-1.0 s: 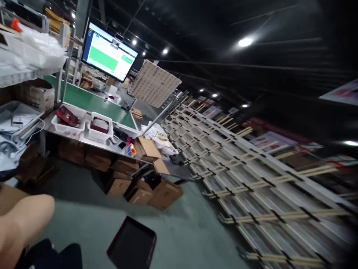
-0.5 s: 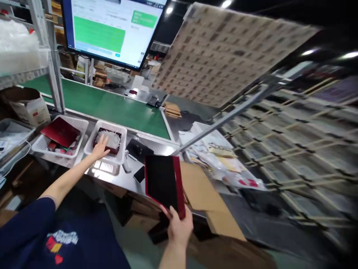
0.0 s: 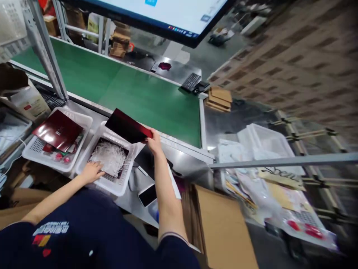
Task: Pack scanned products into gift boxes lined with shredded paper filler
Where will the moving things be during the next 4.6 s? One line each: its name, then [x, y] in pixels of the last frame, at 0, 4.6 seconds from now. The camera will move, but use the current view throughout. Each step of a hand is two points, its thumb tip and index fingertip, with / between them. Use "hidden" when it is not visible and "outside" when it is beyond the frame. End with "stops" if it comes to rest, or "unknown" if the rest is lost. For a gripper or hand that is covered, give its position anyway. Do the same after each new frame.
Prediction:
handheld barcode scanner: [133, 179] [108, 156]
right hand: [144, 139]/[142, 129] [105, 164]/[107, 162]

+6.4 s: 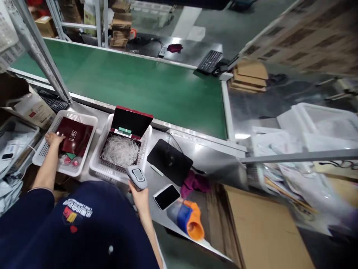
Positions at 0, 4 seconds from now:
handheld barcode scanner: [136, 177] [115, 158]
dark red gift bag: [74, 137] [149, 151]
small green product box: [71, 156] [108, 137]
left hand: [66, 138]/[55, 134] [104, 133]/[104, 133]
right hand: [128, 180]/[130, 189] [115, 168]/[117, 162]

